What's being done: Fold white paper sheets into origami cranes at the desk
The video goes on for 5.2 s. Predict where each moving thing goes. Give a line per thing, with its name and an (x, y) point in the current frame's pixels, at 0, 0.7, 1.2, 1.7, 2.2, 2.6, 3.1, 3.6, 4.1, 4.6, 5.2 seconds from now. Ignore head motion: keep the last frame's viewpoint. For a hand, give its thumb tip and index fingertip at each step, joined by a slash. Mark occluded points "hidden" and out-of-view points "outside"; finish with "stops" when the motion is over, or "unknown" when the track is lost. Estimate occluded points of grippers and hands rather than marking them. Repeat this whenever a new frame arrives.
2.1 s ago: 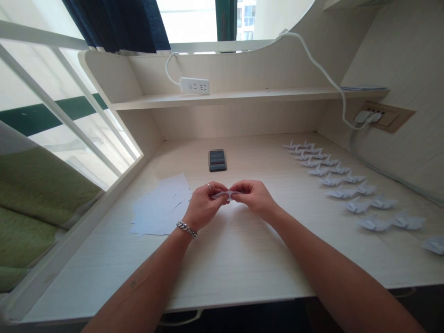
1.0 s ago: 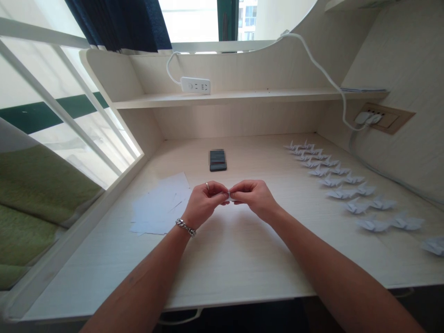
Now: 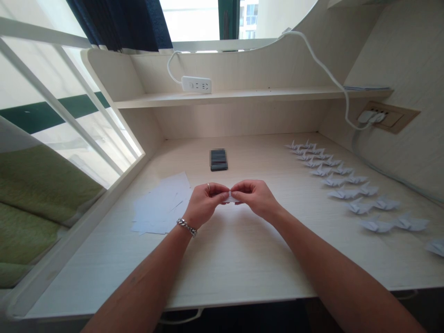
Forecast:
left hand: (232, 195)/(230, 192) (229, 194)/(229, 188) (231, 197)/(227, 192) (230, 198)/(228, 194) (228, 196)/(227, 192) (224, 191)/(224, 186) (230, 195)/(234, 187) stops
right hand: (231, 194)/(230, 193) (231, 195)/(234, 190) (235, 198)/(232, 194) (234, 198)/(233, 194) (240, 196)/(234, 189) (233, 192)/(226, 188) (232, 189)/(231, 188) (230, 195)/(229, 197) (230, 198)/(229, 195) (231, 192)/(230, 193) (232, 194)/(230, 192)

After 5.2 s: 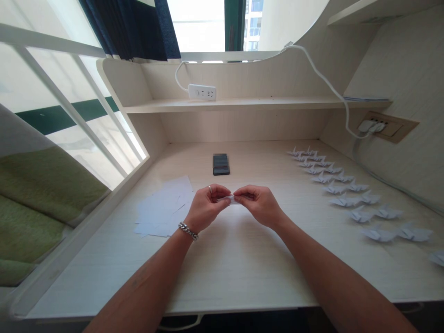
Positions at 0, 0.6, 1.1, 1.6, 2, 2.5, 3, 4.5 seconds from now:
left hand: (234, 201)/(230, 195) (233, 201)/(227, 196) (231, 202)/(229, 196) (231, 203)/(232, 206) (227, 200)/(228, 203) (231, 205)/(233, 208) (233, 200)/(233, 205) (230, 197)/(231, 203)
right hand: (235, 198)/(233, 196) (234, 199)/(233, 198) (236, 200)/(233, 203) (235, 204)/(235, 210) (243, 201)/(240, 205) (238, 204)/(237, 208) (239, 200)/(237, 204) (234, 197)/(234, 198)

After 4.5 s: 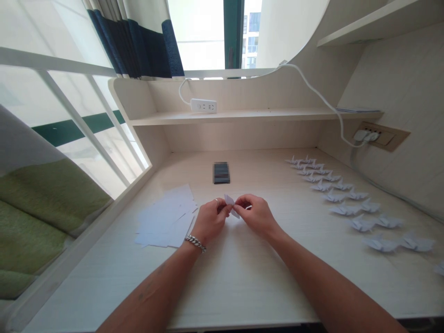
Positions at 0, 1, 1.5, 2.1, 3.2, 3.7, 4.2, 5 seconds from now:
partly folded white paper crane: (232, 205) (232, 200) (232, 201) (232, 200) (232, 198) (238, 196) (236, 197) (231, 204)
left hand: (231, 206)/(231, 212) (232, 202)/(229, 202) (230, 201)/(229, 199) (229, 201)/(227, 198) (230, 204)/(232, 203) (237, 205)/(237, 203) (234, 203)/(236, 198) (232, 202)/(231, 202)
right hand: (235, 206)/(234, 207) (233, 202)/(233, 205) (233, 203)/(232, 206) (233, 203)/(232, 206) (233, 203)/(229, 201) (237, 195)/(237, 197) (235, 198)/(235, 197) (231, 204)/(231, 203)

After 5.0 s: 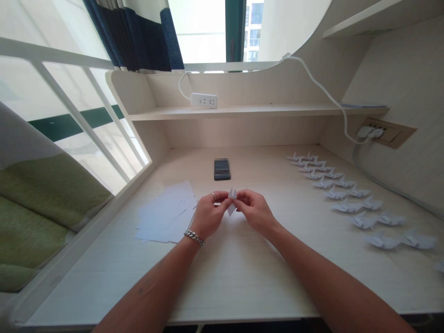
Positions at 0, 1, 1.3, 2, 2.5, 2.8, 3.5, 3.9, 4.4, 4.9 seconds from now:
left hand: (233, 198)/(232, 198) (238, 204)/(236, 208) (240, 204)/(235, 211) (239, 206)/(235, 204) (231, 202)/(228, 195) (229, 195)/(224, 190) (234, 202)/(230, 199) (234, 201)/(231, 199) (236, 204)/(233, 202) (235, 205)/(232, 203)
right hand: (231, 201)/(232, 200) (235, 195)/(236, 198) (234, 199)/(236, 196) (236, 197)/(240, 190) (232, 203)/(232, 208) (232, 203)/(230, 202) (235, 201)/(238, 196) (234, 201)/(238, 198) (236, 204)/(235, 201) (237, 202)/(235, 200)

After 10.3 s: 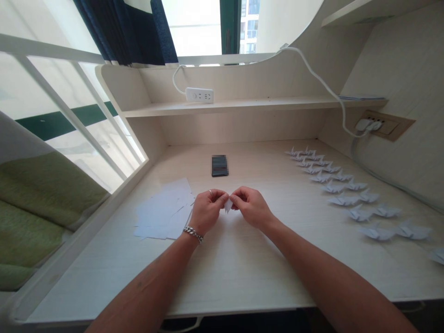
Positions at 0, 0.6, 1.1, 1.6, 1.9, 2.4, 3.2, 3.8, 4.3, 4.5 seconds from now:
partly folded white paper crane: (228, 203) (229, 196) (226, 198) (230, 192) (230, 191) (231, 193) (233, 199) (236, 203) (230, 200) (229, 204)
left hand: (230, 195)/(229, 199) (232, 199)/(230, 200) (229, 198)/(227, 192) (232, 196)/(230, 193) (231, 195)/(229, 193) (233, 196)/(229, 196) (234, 199)/(229, 192) (237, 205)/(233, 196) (234, 197)/(232, 197) (233, 197)/(229, 200)
right hand: (231, 197)/(231, 201) (233, 193)/(232, 197) (231, 199)/(230, 200) (230, 199)/(231, 193) (230, 197)/(231, 193) (230, 194)/(231, 195) (231, 194)/(235, 188) (232, 195)/(236, 190) (227, 202)/(231, 202) (227, 205)/(229, 205)

